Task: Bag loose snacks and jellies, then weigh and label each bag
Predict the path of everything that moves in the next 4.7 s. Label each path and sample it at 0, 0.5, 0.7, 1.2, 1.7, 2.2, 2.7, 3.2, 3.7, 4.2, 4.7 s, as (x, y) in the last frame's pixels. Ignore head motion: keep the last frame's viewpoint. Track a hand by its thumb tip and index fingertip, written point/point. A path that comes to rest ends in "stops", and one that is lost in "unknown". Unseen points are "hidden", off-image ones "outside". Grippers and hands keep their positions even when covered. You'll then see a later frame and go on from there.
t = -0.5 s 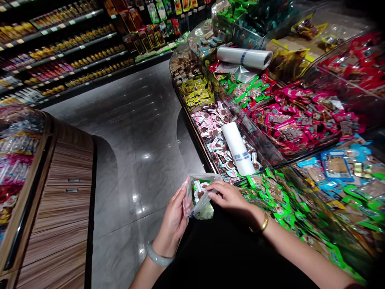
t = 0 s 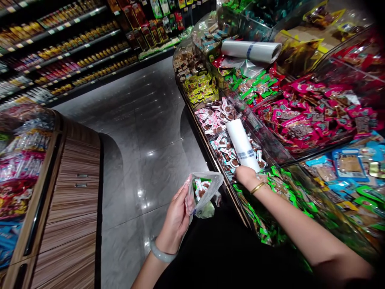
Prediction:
clear plastic bag of snacks: (205, 194) (203, 194) (204, 192) (208, 193) (209, 200) (207, 200) (200, 200) (205, 212) (198, 242) outside outside
small white and brown snack packet: hidden hidden (243, 165) (246, 159) (213, 185) hidden hidden hidden hidden hidden hidden
left hand: (190, 185)/(192, 176) (189, 184)/(191, 176) (190, 182)/(192, 174) (194, 182)/(197, 173) (198, 187)/(201, 177) (193, 189)/(196, 179) (176, 187)/(182, 187) (190, 196)/(197, 193) (191, 237)/(191, 219) outside/(165, 264) unknown
right hand: (232, 173)/(234, 170) (240, 170)/(238, 169) (243, 164)/(244, 167) (253, 160)/(250, 162) (220, 182)/(218, 187) (214, 203)/(211, 197) (229, 189)/(228, 189) (221, 197)/(228, 198) (207, 220)/(206, 226) outside outside

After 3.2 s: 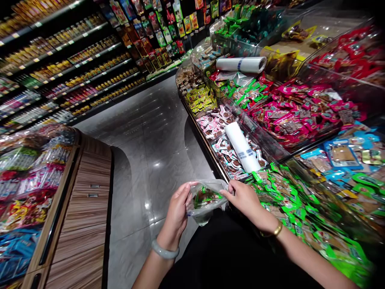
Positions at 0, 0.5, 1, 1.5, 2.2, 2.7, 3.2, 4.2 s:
clear plastic bag of snacks: (206, 202) (201, 229) outside outside outside outside outside hidden
left hand: (192, 185)/(198, 185) (193, 219)/(194, 207) (166, 284)/(172, 254) unknown
right hand: (222, 190)/(228, 192) (210, 212)/(208, 218) outside outside outside outside unknown

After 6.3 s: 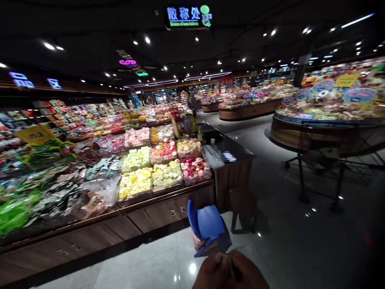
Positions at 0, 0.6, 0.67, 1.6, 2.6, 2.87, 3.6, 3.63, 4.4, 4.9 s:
clear plastic bag of snacks: hidden (306, 190) (310, 185) (276, 131) (242, 119) (230, 119) (207, 122) stops
left hand: (228, 258)/(228, 269) (299, 170)/(299, 176) (303, 164)/(302, 170) (281, 124)/(274, 125) (240, 114)/(239, 113) (228, 110)/(227, 111) unknown

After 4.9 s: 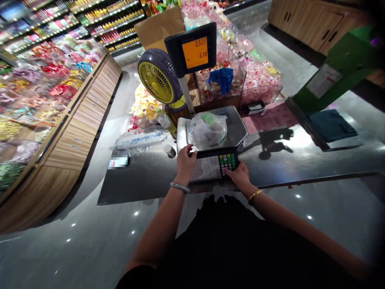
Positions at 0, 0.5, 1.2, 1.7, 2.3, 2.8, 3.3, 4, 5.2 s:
clear plastic bag of snacks: (208, 130) (208, 130) (208, 130) (208, 130) (208, 130) (210, 129) (201, 131) (204, 165) (174, 207)
white price label sticker: hidden hidden hidden hidden hidden (244, 142) (253, 136) (240, 151) hidden
left hand: (195, 151)/(193, 146) (200, 159)/(200, 154) (204, 163)/(205, 158) (208, 161)/(209, 156) (214, 158)/(215, 153) (211, 132)/(195, 120) (184, 109)/(181, 109) (184, 156)/(178, 153) (144, 209)/(139, 183)
right hand: (225, 168)/(237, 161) (227, 168)/(237, 162) (226, 171)/(237, 162) (224, 171)/(237, 161) (240, 146)/(241, 148) (243, 145)/(242, 146) (253, 136)/(251, 136) (239, 150)/(245, 155) (154, 189)/(168, 187)

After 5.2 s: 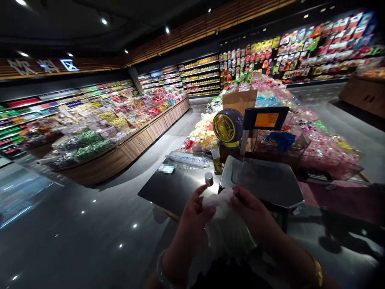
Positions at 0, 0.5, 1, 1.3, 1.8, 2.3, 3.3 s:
clear plastic bag of snacks: (226, 225) (186, 241) (171, 286) outside outside outside outside
left hand: (217, 208)/(209, 189) (151, 222)/(156, 221) (125, 273)/(131, 277) outside/(159, 287) outside outside outside
right hand: (230, 197)/(232, 203) (195, 218)/(205, 218) (174, 242)/(182, 247) outside outside unknown

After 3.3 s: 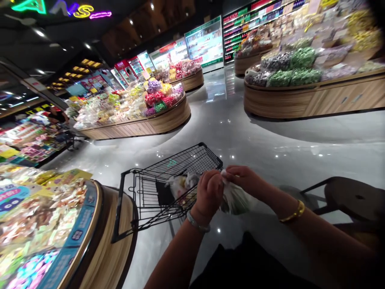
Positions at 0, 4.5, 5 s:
right hand: (223, 175)/(226, 182) outside unknown

